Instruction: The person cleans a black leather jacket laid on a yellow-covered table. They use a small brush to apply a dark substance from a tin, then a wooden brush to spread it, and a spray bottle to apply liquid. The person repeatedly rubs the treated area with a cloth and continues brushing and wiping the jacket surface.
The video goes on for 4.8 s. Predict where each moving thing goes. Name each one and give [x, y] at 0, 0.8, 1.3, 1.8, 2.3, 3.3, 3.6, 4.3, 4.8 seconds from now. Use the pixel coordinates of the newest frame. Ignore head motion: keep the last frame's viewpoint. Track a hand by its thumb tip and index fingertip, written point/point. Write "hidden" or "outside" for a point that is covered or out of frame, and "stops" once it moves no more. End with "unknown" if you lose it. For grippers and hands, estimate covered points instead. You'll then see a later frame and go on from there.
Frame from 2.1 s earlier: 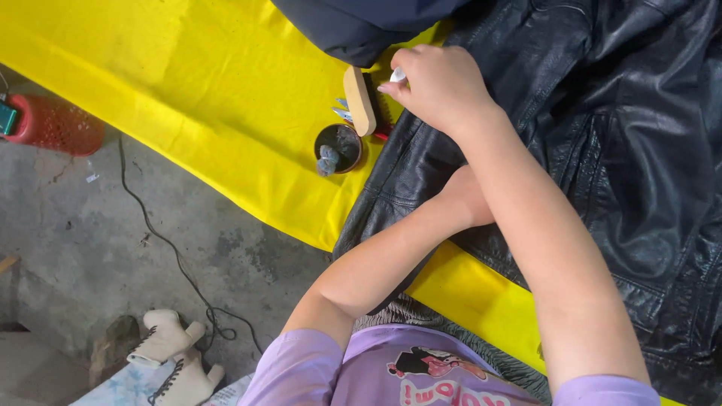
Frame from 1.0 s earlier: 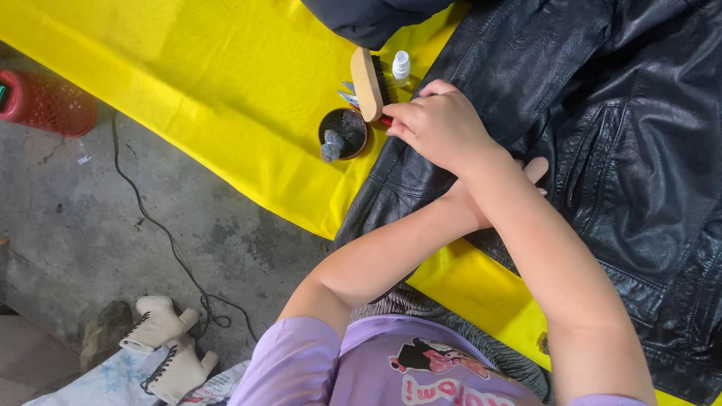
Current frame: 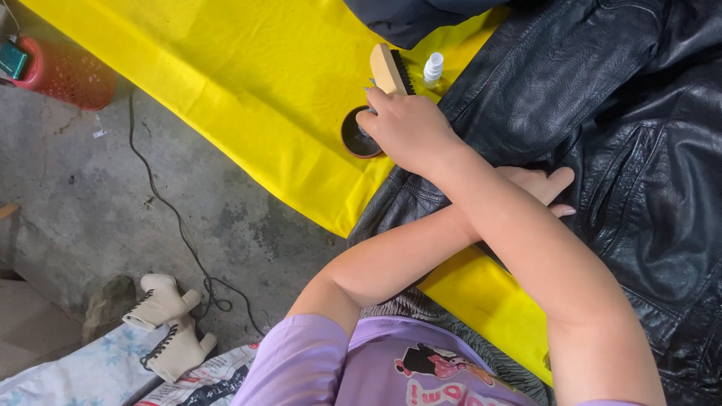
small blue applicator brush with fuzzy gray head: [367, 125] hidden hidden [362, 143] [367, 114] [546, 257] [622, 302] [657, 304] [540, 268]
left hand: [570, 212]/[555, 193] [571, 212]/[554, 195] [573, 213]/[556, 195] [572, 210]/[553, 193] [571, 214]/[554, 194] [568, 191]/[563, 191] [564, 191]/[557, 191] [563, 191]/[555, 191] [568, 199]/[560, 197]
right hand: [380, 130]/[373, 123] [378, 140]/[364, 130] [377, 139]/[365, 132] [368, 141]/[362, 135] [387, 127]/[378, 115] [552, 274]/[553, 263] [630, 318]/[630, 305] [655, 321]/[668, 306] [541, 282]/[543, 273]

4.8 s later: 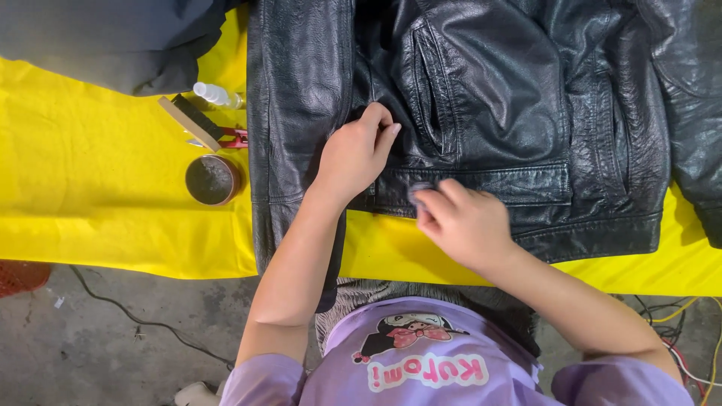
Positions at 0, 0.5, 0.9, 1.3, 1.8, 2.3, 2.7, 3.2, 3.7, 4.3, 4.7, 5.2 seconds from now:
small blue applicator brush with fuzzy gray head: [421, 195] [575, 193] [381, 207] [444, 194] [522, 175] [523, 188] [553, 173] [292, 163] [228, 139] [182, 139] [156, 200] [193, 176]
left hand: [393, 127]/[390, 128] [400, 131]/[391, 127] [397, 131]/[389, 127] [398, 131]/[389, 127] [399, 130]/[385, 129] [401, 133]/[386, 131] [400, 132]/[386, 129] [382, 134]/[374, 133] [361, 120]/[353, 120] [395, 122]/[381, 120] [400, 126]/[384, 122] [398, 127]/[383, 120]
right hand: [426, 207]/[422, 199] [567, 193]/[577, 189] [392, 212]/[396, 199] [442, 200]/[446, 190] [512, 184]/[522, 176] [517, 200]/[518, 185] [550, 178]/[560, 167] [313, 171]/[301, 160] [235, 146]/[235, 135] [204, 145]/[192, 130] [174, 181]/[166, 187] [176, 148]/[143, 151]

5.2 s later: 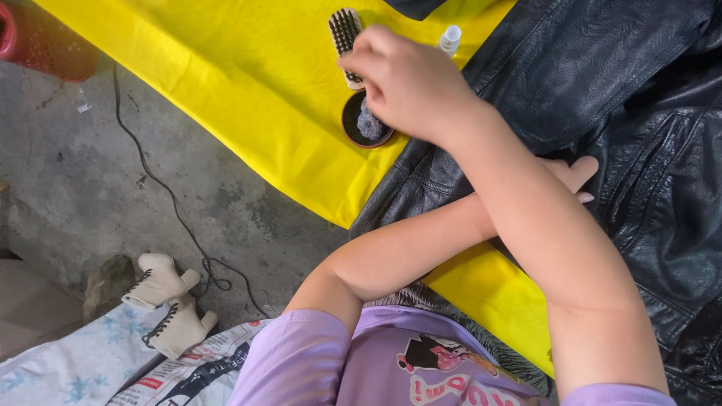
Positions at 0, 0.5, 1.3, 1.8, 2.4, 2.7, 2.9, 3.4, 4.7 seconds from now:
wooden brush with black bristles: [349, 45] [351, 51] [351, 38] [362, 59] [361, 63] [359, 58] [362, 56] [359, 66] [389, 53]
left hand: [581, 201]/[565, 181] [497, 180]/[487, 165] [457, 197]/[449, 183] [578, 208]/[562, 188] [583, 207]/[567, 187] [583, 207]/[566, 186] [583, 207]/[565, 187] [581, 208]/[566, 185] [576, 210]/[558, 188]
right hand: [374, 86]/[343, 69] [375, 61]/[341, 34] [366, 61]/[353, 25] [375, 58]/[363, 28] [360, 69]/[365, 38] [359, 71]/[359, 38] [365, 67]/[361, 38] [359, 80]/[362, 45] [399, 80]/[420, 42]

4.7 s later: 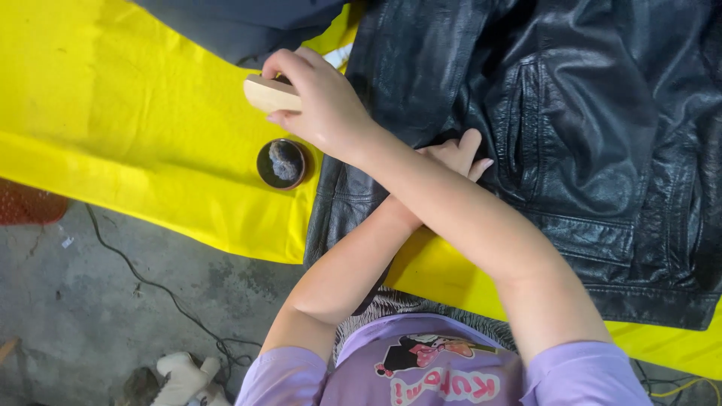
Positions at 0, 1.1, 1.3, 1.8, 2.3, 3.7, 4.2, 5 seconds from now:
wooden brush with black bristles: [279, 96] [524, 230] [514, 225] [475, 226] [461, 232] [445, 231] [622, 245] [624, 250]
right hand: [278, 115]/[274, 82] [508, 238]/[532, 210] [491, 236]/[513, 204] [463, 236]/[470, 206] [455, 244]/[452, 217] [463, 244]/[447, 224] [611, 257]/[620, 240] [609, 257]/[619, 244]

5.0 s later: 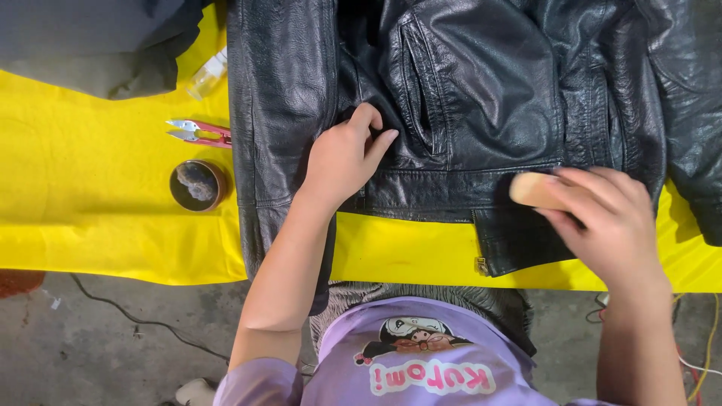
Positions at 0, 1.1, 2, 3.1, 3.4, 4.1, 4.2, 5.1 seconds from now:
wooden brush with black bristles: [545, 192] [388, 192] [409, 209] [571, 188] [469, 186] [330, 132] [320, 134] [191, 104]
left hand: [391, 135]/[374, 131] [389, 135]/[379, 129] [388, 134]/[378, 129] [392, 135]/[375, 133] [390, 135]/[371, 131] [370, 137]/[370, 130] [369, 136]/[368, 130] [319, 155]/[315, 149]
right hand: [534, 201]/[538, 187] [397, 200]/[389, 189] [426, 218]/[414, 207] [558, 201]/[568, 184] [455, 203]/[466, 168] [317, 178]/[302, 117] [310, 177]/[293, 116] [180, 145]/[152, 101]

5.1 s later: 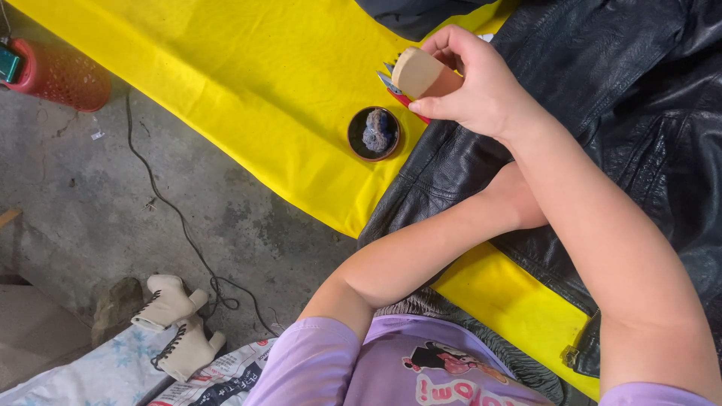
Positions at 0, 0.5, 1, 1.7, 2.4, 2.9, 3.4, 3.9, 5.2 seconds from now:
wooden brush with black bristles: [425, 76] [406, 69] [414, 60] stops
small blue applicator brush with fuzzy gray head: [377, 132] [377, 132] [377, 132] [370, 130] [405, 106] [535, 244] [614, 289] [672, 318] [577, 215]
left hand: [466, 176]/[461, 167] [571, 193]/[555, 179] [579, 208]/[561, 190] [582, 206]/[564, 193] [578, 209]/[563, 193] [584, 191]/[569, 195] [585, 206]/[568, 199] [583, 205]/[566, 197] [610, 174]/[612, 187]
right hand: [410, 109]/[421, 60] [400, 94]/[404, 46] [386, 125]/[372, 119] [385, 144]/[370, 138] [417, 122]/[411, 106] [547, 252]/[549, 238] [630, 312]/[618, 293] [672, 323]/[674, 312] [565, 234]/[595, 205]

